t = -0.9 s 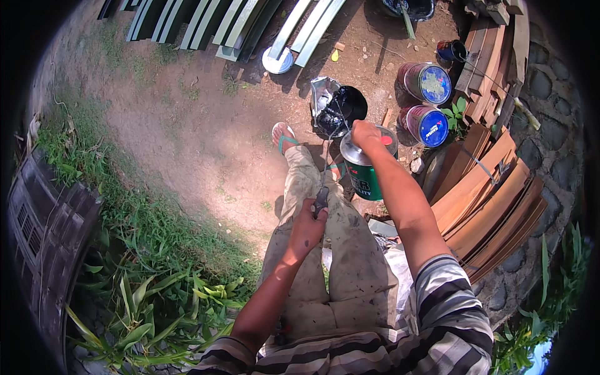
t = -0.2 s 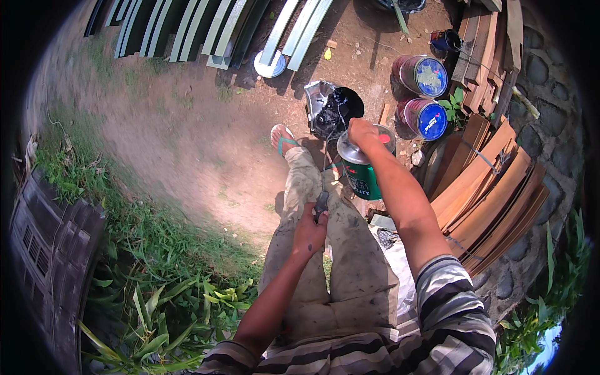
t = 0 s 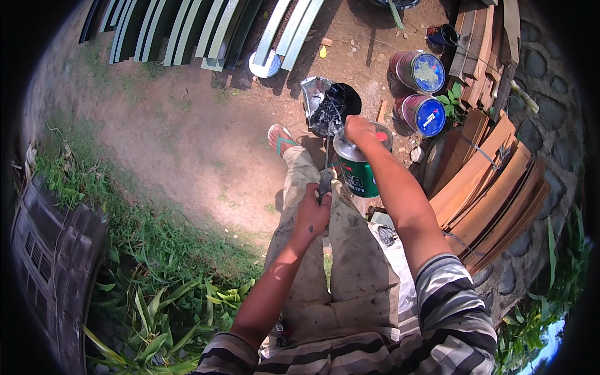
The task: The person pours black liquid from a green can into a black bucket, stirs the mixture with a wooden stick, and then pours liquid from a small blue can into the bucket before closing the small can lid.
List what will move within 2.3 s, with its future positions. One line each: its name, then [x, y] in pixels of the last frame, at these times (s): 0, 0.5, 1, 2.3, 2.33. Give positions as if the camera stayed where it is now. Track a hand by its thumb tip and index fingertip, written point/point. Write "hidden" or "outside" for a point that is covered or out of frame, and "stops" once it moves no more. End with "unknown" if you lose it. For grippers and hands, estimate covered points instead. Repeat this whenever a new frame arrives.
green can with silver top and red cap: [363, 158] [367, 161] [374, 149] [415, 160] [415, 160]
screwdriver with grey handle: [325, 178] [325, 185] [318, 192] stops
left hand: [327, 195]/[319, 190] [326, 201]/[319, 195] [324, 206]/[317, 199] [323, 210]/[321, 211] [322, 209]/[320, 211]
right hand: [351, 125]/[351, 125] [356, 130]/[356, 131] [373, 150]/[367, 135] [343, 224]/[346, 208] [342, 219]/[346, 203]

